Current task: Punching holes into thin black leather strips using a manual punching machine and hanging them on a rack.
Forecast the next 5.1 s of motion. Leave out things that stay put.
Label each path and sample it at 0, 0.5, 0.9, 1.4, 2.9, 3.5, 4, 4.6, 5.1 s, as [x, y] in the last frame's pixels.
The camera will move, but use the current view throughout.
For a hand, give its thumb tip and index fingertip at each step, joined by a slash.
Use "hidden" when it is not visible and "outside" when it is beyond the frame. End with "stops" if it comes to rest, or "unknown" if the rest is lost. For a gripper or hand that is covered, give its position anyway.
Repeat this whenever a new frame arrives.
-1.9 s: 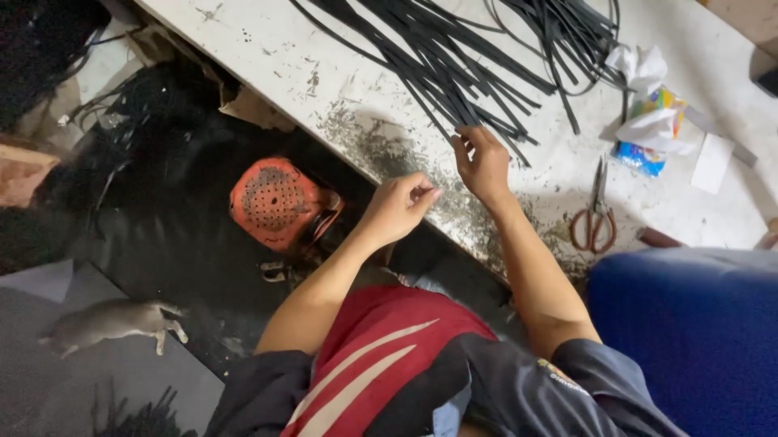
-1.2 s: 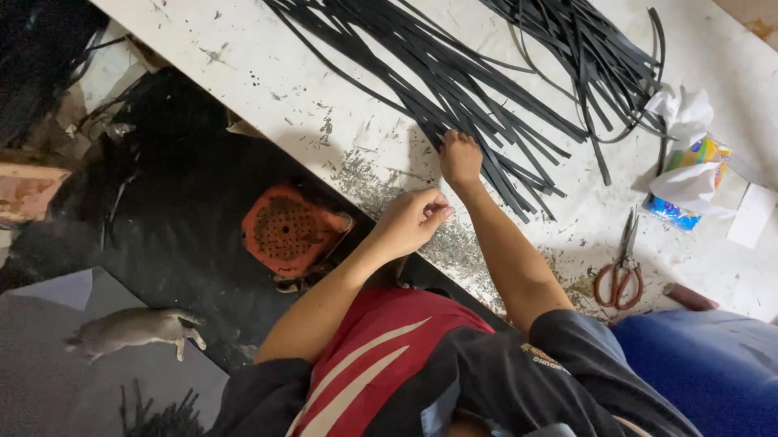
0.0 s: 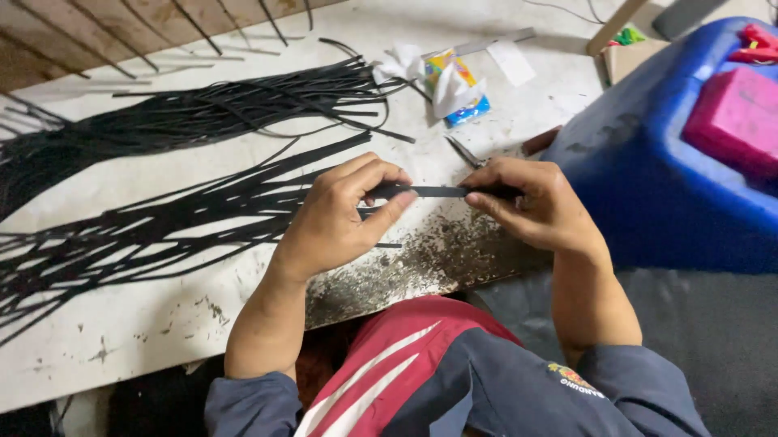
thin black leather strip: [438, 192] [641, 140] outside outside outside outside stops
left hand: [413, 197]/[411, 181] [633, 154]/[640, 120] outside outside outside outside outside outside outside
right hand: [468, 197]/[463, 187] [682, 154]/[673, 135] outside outside outside outside outside outside outside

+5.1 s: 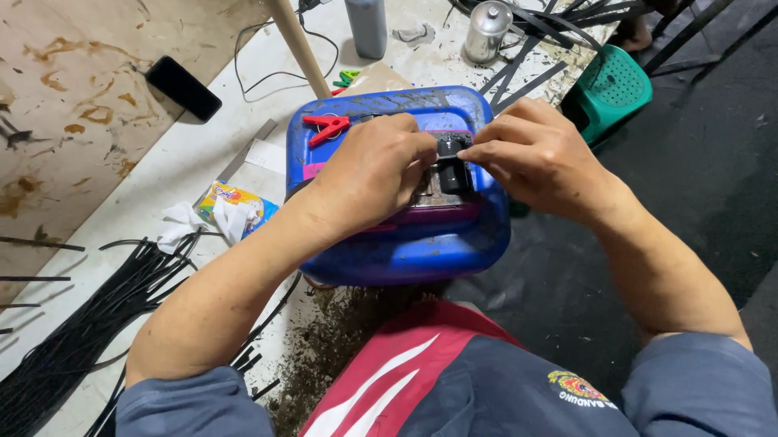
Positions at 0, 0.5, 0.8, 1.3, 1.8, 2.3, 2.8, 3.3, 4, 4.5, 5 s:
thin black leather strip: [447, 158] [445, 160] [456, 162] [457, 161] [431, 147] [451, 148] [452, 148] [454, 147] [456, 146] [458, 146] [444, 151]
left hand: [416, 165]/[428, 167] [417, 167]/[423, 173] [420, 170]/[425, 175] [419, 165]/[425, 171] [395, 156]/[401, 155] [413, 153]/[422, 156] [416, 151]/[423, 155] stops
right hand: [475, 159]/[463, 154] [476, 157]/[458, 159] [492, 158]/[483, 158] [488, 161]/[483, 155] [458, 142]/[461, 138] [472, 147]/[474, 143] [484, 146]/[477, 146] [492, 144]/[484, 145] [489, 144]/[481, 145] [497, 142]/[494, 145] [466, 149]/[465, 150]

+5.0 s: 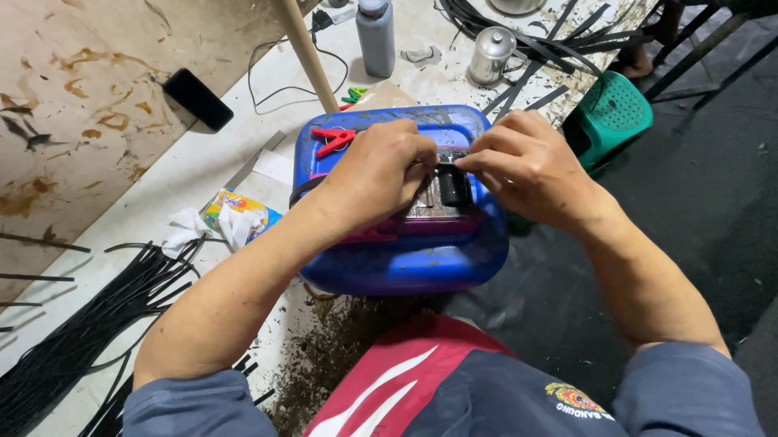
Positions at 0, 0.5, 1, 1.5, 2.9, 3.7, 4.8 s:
thin black leather strip: [446, 166] [444, 163] [445, 163] [449, 160] [449, 177] [450, 183] [455, 183]
left hand: [422, 167]/[424, 173] [423, 164]/[422, 172] [423, 166]/[423, 172] [423, 163]/[423, 169] [416, 183]/[423, 187] [426, 186]/[432, 193] [423, 188]/[428, 192]
right hand: [468, 165]/[467, 166] [464, 157]/[462, 164] [465, 157]/[468, 164] [473, 156]/[476, 161] [474, 170]/[477, 172] [471, 180]/[473, 186] [485, 182]/[485, 182]

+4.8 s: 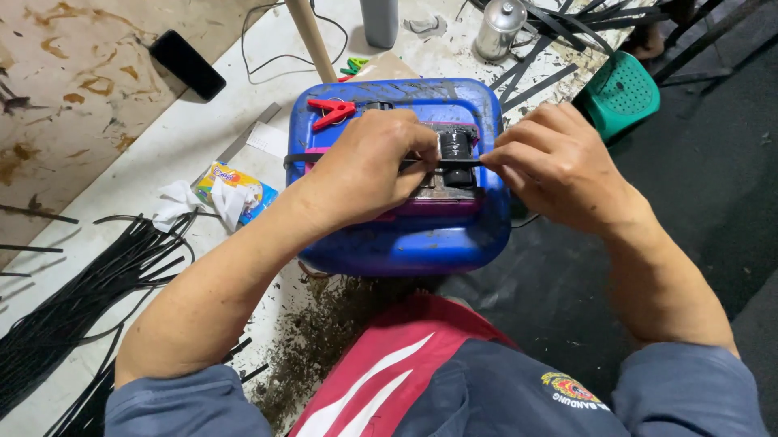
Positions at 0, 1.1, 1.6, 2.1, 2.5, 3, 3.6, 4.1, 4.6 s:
right hand: [491, 163]/[490, 162] [496, 162]/[498, 167] [489, 159]/[495, 164] [491, 159]/[496, 163] [466, 162]/[466, 158] [462, 161]/[469, 158] [467, 162]/[472, 159] [465, 161]/[470, 158] [473, 165]/[480, 162]

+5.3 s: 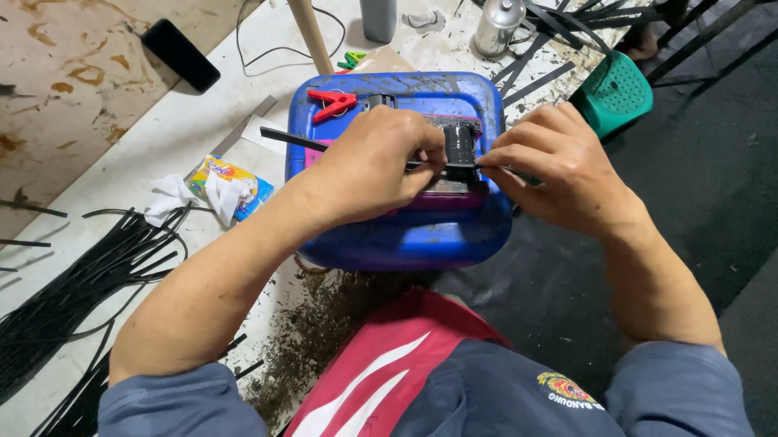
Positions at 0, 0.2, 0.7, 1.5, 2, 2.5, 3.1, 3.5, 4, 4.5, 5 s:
thin black leather strip: [459, 166] [453, 167] [454, 165] [467, 164] [468, 164] [465, 164] [457, 163] [472, 165] [485, 164] [491, 166] [501, 165]
left hand: [427, 168]/[435, 175] [426, 169]/[436, 175] [424, 166]/[433, 174] [426, 162]/[436, 171] [427, 163]/[435, 173] [424, 163]/[432, 172] [427, 162]/[436, 171] [429, 172]/[462, 163] [420, 171]/[475, 161] [424, 171]/[480, 158] [421, 171]/[488, 147]
right hand: [480, 168]/[482, 162] [472, 165]/[471, 164] [474, 164]/[472, 162] [492, 168]/[500, 163] [493, 167]/[499, 163] [491, 164]/[493, 161] [480, 168]/[473, 158] [503, 159]/[484, 162] [509, 158]/[498, 162] [515, 161]/[502, 162] [530, 167]/[522, 164]

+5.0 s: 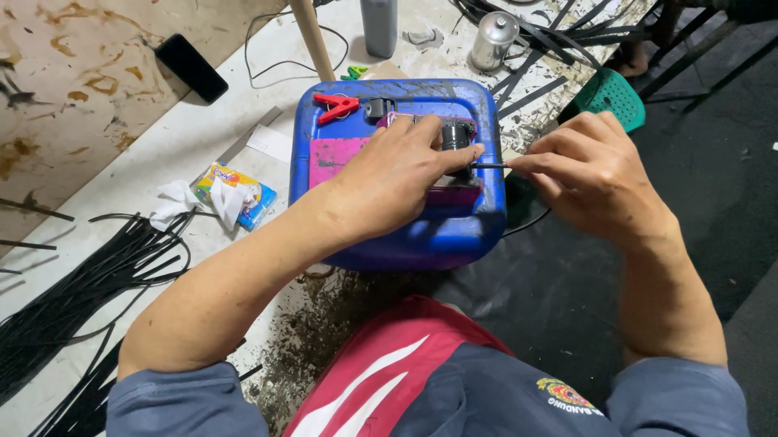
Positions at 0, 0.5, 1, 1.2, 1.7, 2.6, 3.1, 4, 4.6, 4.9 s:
thin black leather strip: [494, 165] [499, 201] [496, 291] [486, 346] outside outside outside outside outside outside
left hand: [417, 171]/[481, 149] [480, 225]/[474, 227] [474, 294]/[482, 299] [460, 348]/[469, 347] outside outside outside unknown
right hand: [520, 167]/[513, 164] [531, 210]/[520, 203] [518, 308]/[512, 306] [500, 358]/[508, 353] outside outside outside outside outside outside

